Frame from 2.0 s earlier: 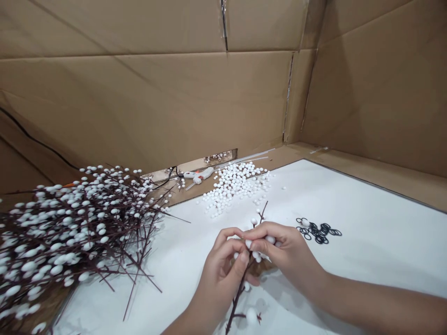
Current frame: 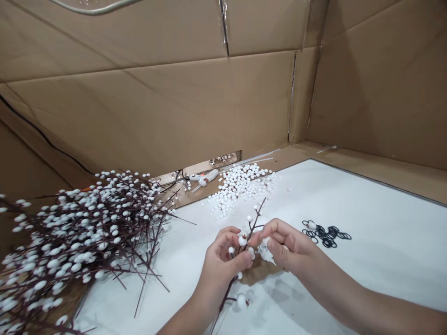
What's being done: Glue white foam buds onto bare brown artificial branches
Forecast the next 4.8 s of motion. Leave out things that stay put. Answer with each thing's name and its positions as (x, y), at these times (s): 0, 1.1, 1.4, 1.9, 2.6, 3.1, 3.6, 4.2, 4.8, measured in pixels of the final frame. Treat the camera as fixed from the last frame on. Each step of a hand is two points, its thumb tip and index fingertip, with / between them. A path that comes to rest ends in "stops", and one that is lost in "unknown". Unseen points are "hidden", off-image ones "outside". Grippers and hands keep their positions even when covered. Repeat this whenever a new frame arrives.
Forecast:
brown branch with white buds: (237, 265) (236, 271) (233, 267) (236, 271) (230, 271) (233, 271) (235, 281) (244, 285) (246, 286)
white foam bud: (242, 241) (242, 243) (234, 238) (242, 243) (234, 239) (228, 253) (228, 274) (235, 290) (237, 295)
white foam bud: (266, 242) (258, 255) (260, 251) (257, 252) (260, 241) (264, 223) (262, 229) (260, 243) (257, 246)
white foam bud: hidden (281, 257) (283, 254) (284, 253) (288, 242) hidden hidden (283, 237) (278, 243)
left hand: (251, 252)/(240, 251) (252, 253)/(239, 252) (250, 247)/(237, 241) (253, 251)/(237, 249) (238, 236)/(227, 227) (232, 236)/(238, 229) (246, 249)/(244, 245) (255, 258)/(249, 250) (257, 257)/(245, 240)
right hand: (264, 236)/(260, 244) (255, 253)/(252, 252) (257, 247)/(252, 246) (256, 256)/(255, 256) (262, 242)/(256, 242) (263, 221)/(259, 222) (259, 227)/(258, 225) (262, 245)/(260, 242) (257, 249)/(259, 244)

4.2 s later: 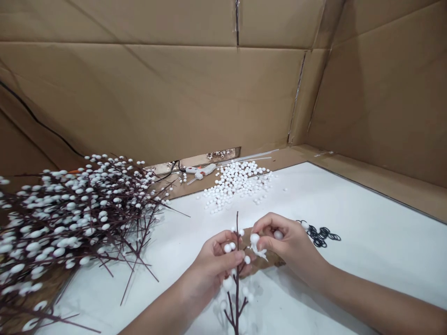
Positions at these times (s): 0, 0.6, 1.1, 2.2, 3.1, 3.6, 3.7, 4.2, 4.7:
brown branch with white buds: (237, 279) (239, 280) (239, 280) (238, 283) (243, 278) (238, 289) (240, 293) (239, 294) (237, 296)
white foam bud: (228, 284) (229, 289) (230, 292) (227, 295) hidden hidden hidden hidden hidden
white foam bud: (255, 239) (252, 242) (252, 246) (251, 253) (249, 249) (247, 267) (250, 277) (249, 286) (248, 290)
white foam bud: (278, 234) (273, 240) (272, 243) (270, 250) (273, 247) (270, 235) (269, 234) (268, 220) (255, 231)
left hand: (250, 253)/(243, 245) (252, 252)/(240, 235) (252, 256)/(235, 232) (251, 260)/(236, 235) (243, 248)/(242, 237) (241, 239)/(242, 250) (246, 244)/(245, 257) (247, 247)/(247, 266) (248, 248)/(248, 268)
right hand: (257, 241)/(255, 238) (251, 244)/(254, 239) (249, 246)/(253, 244) (247, 256)/(256, 256) (246, 247)/(251, 249) (271, 246)/(260, 215) (261, 243)/(259, 223) (261, 220)/(262, 216) (259, 223)/(248, 222)

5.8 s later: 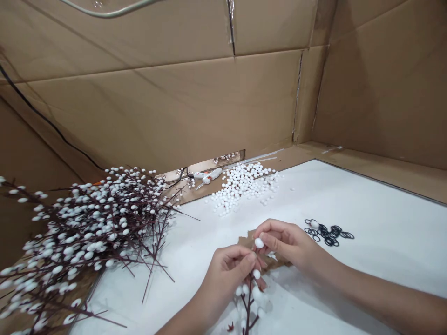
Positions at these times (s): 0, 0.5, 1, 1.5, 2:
brown branch with white buds: (249, 296) (247, 296) (248, 300) (249, 302) (248, 305)
right hand: (259, 234)/(256, 243) (258, 237)/(256, 247) (256, 242)/(256, 250) stops

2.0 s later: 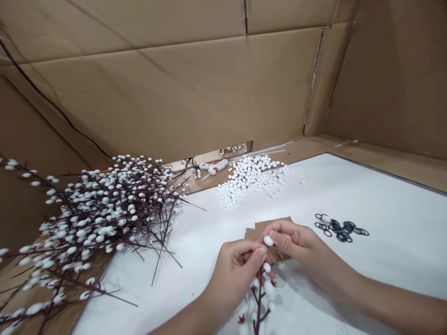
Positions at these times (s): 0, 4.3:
brown branch with white buds: (259, 296) (390, 184)
left hand: (272, 246)/(275, 264) (184, 179)/(190, 191)
right hand: (267, 232)/(265, 244) (333, 222)/(323, 223)

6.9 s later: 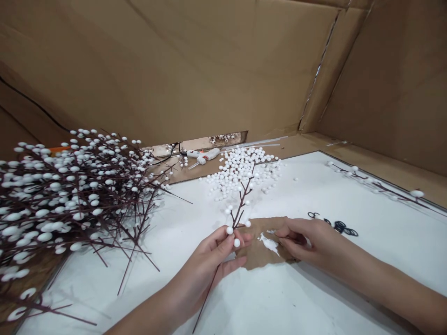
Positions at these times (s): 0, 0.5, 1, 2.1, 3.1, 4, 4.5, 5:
brown branch with white buds: (233, 230) (233, 230) (225, 227) (241, 229) (233, 212) (233, 214) (232, 209) (239, 211)
small cardboard glue applicator strip: (282, 234) (283, 239) (284, 238) (277, 215) (254, 220) (246, 223) (248, 223) (274, 197)
left hand: (237, 233)/(242, 242) (236, 234)/(242, 244) (227, 227)/(238, 235) (236, 248)/(241, 266) (230, 238)/(218, 250) (228, 236)/(225, 251) (225, 234)/(226, 248) (225, 236)/(228, 257)
right hand: (286, 241)/(287, 249) (291, 249)/(282, 254) (288, 249)/(286, 254) (283, 214)/(282, 218) (245, 218)/(251, 221) (247, 226)/(249, 228) (249, 226)/(252, 227) (271, 190)/(268, 194)

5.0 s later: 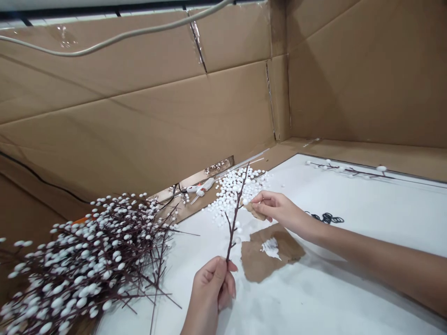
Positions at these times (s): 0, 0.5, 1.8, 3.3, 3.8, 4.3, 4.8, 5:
small cardboard glue applicator strip: (254, 210) (253, 212) (256, 206) (260, 217) (260, 212) (260, 211) (263, 196) (262, 196)
left hand: (224, 254)/(234, 273) (223, 254)/(232, 277) (223, 253)/(226, 274) (224, 251)/(228, 273) (221, 249)/(228, 270) (221, 249)/(225, 268) (224, 252)/(227, 274) (225, 251)/(227, 273)
right hand: (251, 205)/(252, 209) (252, 208)/(253, 212) (257, 208)/(258, 207) (260, 212)/(263, 217) (259, 209)/(264, 212) (261, 209)/(263, 211) (265, 197)/(264, 196) (265, 197)/(264, 198)

